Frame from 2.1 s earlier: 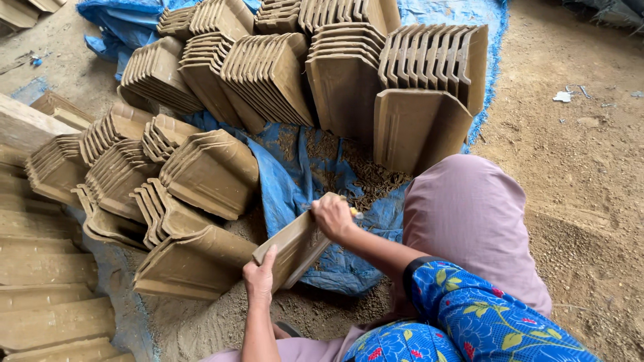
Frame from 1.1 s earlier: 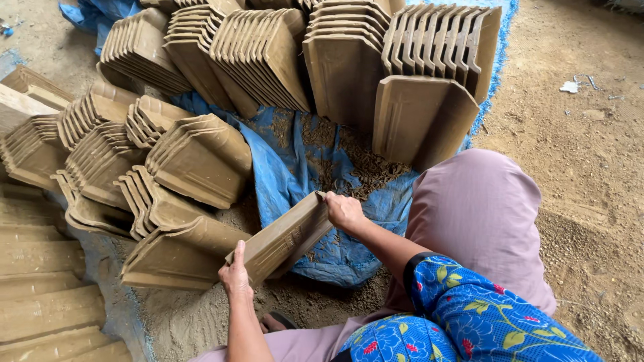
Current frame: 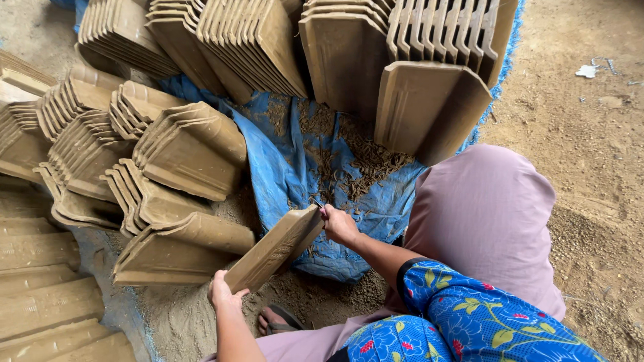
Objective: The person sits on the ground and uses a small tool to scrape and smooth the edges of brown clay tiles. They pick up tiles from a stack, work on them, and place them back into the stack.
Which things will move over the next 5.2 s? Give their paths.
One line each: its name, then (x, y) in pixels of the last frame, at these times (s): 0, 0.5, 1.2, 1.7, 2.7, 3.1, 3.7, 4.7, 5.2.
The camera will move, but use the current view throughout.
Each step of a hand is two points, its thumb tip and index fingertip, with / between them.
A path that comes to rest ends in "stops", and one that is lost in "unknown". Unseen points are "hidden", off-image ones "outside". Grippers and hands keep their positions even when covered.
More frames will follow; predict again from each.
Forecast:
brown clay roof tile: (277, 249) (271, 249) (282, 213) (287, 214) (289, 206) (290, 203) (290, 201) (289, 217) (291, 218)
small scraping knife: (321, 209) (305, 195) (256, 240) (277, 236) (298, 156) (296, 157) (300, 159) (289, 171) (292, 192)
left hand: (224, 271)/(222, 275) (217, 278)/(219, 289) (265, 248)/(272, 235) (279, 234)/(272, 224) (288, 225)/(280, 209) (290, 228)/(282, 203) (291, 226)/(282, 203) (282, 222)/(264, 203) (290, 222)/(262, 200)
right hand: (326, 217)/(325, 221) (304, 208)/(313, 204) (252, 244)/(263, 232) (285, 243)/(290, 239) (313, 161)/(310, 161) (309, 163)/(308, 163) (308, 161)/(313, 166) (287, 169)/(292, 174) (288, 195)/(300, 201)

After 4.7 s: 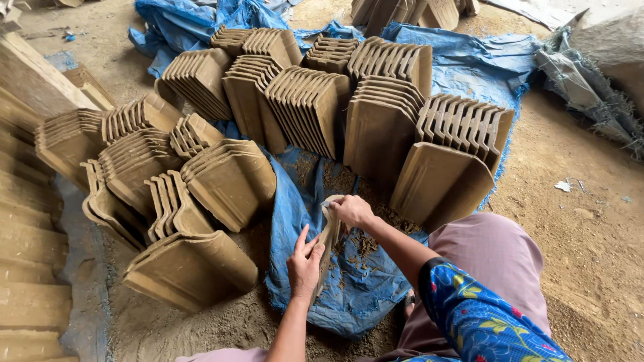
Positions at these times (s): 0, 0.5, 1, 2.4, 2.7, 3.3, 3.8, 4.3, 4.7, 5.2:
brown clay roof tile: (327, 241) (328, 243) (328, 233) (327, 242) (321, 252) (318, 251) (328, 240) (317, 242) (319, 257) (319, 250)
small scraping knife: (330, 205) (332, 221) (320, 248) (330, 216) (322, 231) (323, 218) (338, 196) (312, 251) (318, 233) (324, 198)
left hand: (321, 244)/(307, 225) (327, 245)/(305, 222) (324, 247)/(303, 225) (322, 248)/(301, 224) (317, 247)/(297, 226) (311, 246)/(309, 238) (322, 248)/(319, 239) (313, 249)/(305, 240) stops
right hand: (331, 202)/(331, 209) (330, 222)/(335, 231) (321, 246)/(331, 259) (328, 216)/(334, 223) (318, 229)/(325, 238) (333, 226)/(334, 220) (346, 202)/(347, 204) (321, 258)/(323, 258) (328, 238)/(331, 235) (333, 202)/(333, 205)

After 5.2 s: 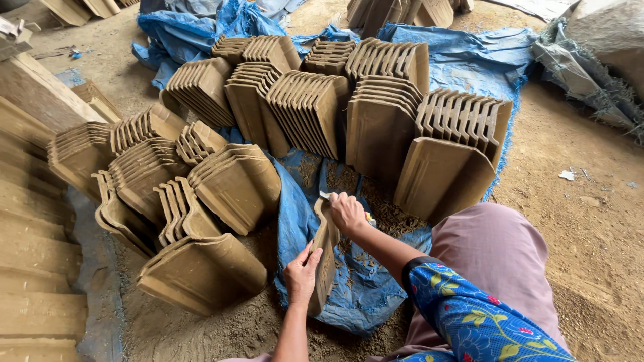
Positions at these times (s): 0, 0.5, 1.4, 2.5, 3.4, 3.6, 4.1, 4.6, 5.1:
brown clay roof tile: (325, 247) (330, 245) (314, 266) (420, 215) (446, 182) stops
brown clay roof tile: (203, 275) (203, 275) (203, 275) (203, 275) (203, 275) (203, 275) (203, 275) (201, 281) (226, 268)
small scraping knife: (328, 197) (340, 190) (341, 223) (480, 207) (515, 158) (425, 171) (267, 251) (204, 252) (245, 230)
left hand: (319, 250)/(312, 242) (324, 260)/(320, 244) (287, 239)/(283, 253) (393, 183)/(391, 184) (424, 166)/(405, 164) (386, 189)/(379, 185) (186, 282)/(172, 283) (166, 286)/(141, 284) (187, 263)/(178, 257)
right hand: (337, 200)/(337, 204) (346, 196)/(346, 199) (336, 232)/(346, 229) (473, 217)/(477, 225) (496, 158)/(503, 154) (417, 170)/(416, 167) (272, 257)/(273, 252) (206, 256)/(214, 248) (250, 233)/(255, 235)

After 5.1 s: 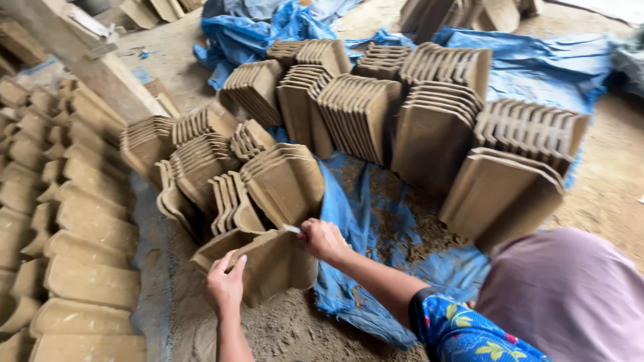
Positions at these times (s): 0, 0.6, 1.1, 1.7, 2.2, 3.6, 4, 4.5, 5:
brown clay roof tile: (272, 265) (349, 275) (363, 266) (363, 273) (362, 273) (368, 276) (370, 271) (362, 273) (358, 263)
small scraping knife: (297, 230) (365, 224) (348, 269) (374, 240) (359, 249) (362, 251) (375, 232) (360, 245) (348, 272)
left hand: (242, 257)/(234, 251) (330, 270)/(320, 260) (349, 275)/(338, 256) (347, 278)/(338, 257) (351, 281)/(340, 264) (362, 280)/(352, 266) (363, 282)/(353, 267) (349, 271)/(339, 257) (338, 273)/(332, 260)
right hand: (301, 234)/(305, 237) (368, 234)/(371, 235) (354, 278)/(362, 276) (381, 248)/(386, 247) (374, 260)/(373, 259) (380, 260)/(379, 261) (390, 238)/(390, 237) (359, 243)/(365, 265) (346, 271)/(363, 296)

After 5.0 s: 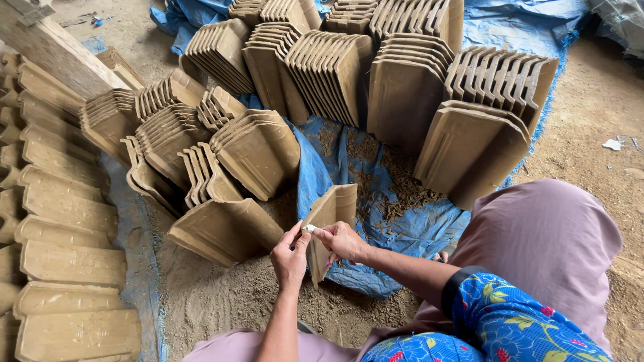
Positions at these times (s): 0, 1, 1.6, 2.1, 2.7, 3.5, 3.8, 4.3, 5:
brown clay roof tile: (329, 223) (327, 229) (325, 225) (321, 233) (327, 233) (329, 242) (329, 242) (326, 246) (322, 249)
small scraping knife: (314, 231) (332, 200) (305, 232) (353, 193) (354, 208) (350, 219) (351, 215) (362, 210) (352, 220)
left hand: (308, 233)/(301, 222) (306, 233)/(300, 222) (296, 232)/(291, 222) (288, 230)/(285, 221) (314, 233)/(304, 216) (337, 225)/(322, 221) (336, 229)/(322, 223) (334, 233)/(320, 231) (333, 238)/(317, 233)
right hand: (312, 230)/(329, 252) (328, 198)/(336, 217) (302, 236)/(317, 254) (353, 199)/(355, 200) (359, 218)/(360, 221) (362, 230)/(359, 232) (364, 225)/(359, 226) (374, 225)/(375, 229) (363, 227)/(359, 229)

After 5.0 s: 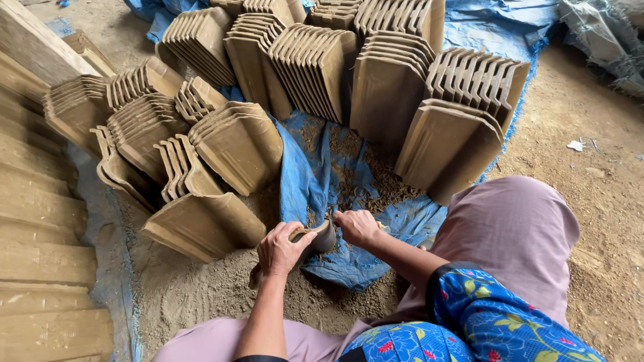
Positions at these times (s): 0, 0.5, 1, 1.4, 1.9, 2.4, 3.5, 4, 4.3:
brown clay roof tile: (306, 245) (304, 246) (287, 236) (291, 232) (288, 230) (294, 229) (291, 230) (298, 231) (296, 262)
small scraping knife: (335, 216) (359, 224) (327, 218) (311, 219) (327, 220) (346, 228) (346, 225) (363, 223) (359, 223)
left hand: (316, 234)/(301, 229) (300, 240)/(300, 231) (263, 233)/(271, 220) (291, 230)/(263, 222) (280, 235)/(254, 228) (281, 235)/(257, 227) (279, 235)/(254, 227) (270, 217)/(257, 214) (243, 244)/(239, 264)
right hand: (346, 224)/(342, 225) (366, 233)/(368, 236) (325, 226)/(329, 226) (321, 228)/(318, 227) (337, 228)/(335, 229) (351, 231)/(351, 235) (350, 228)/(351, 231) (370, 225)/(373, 230) (355, 233)/(368, 231)

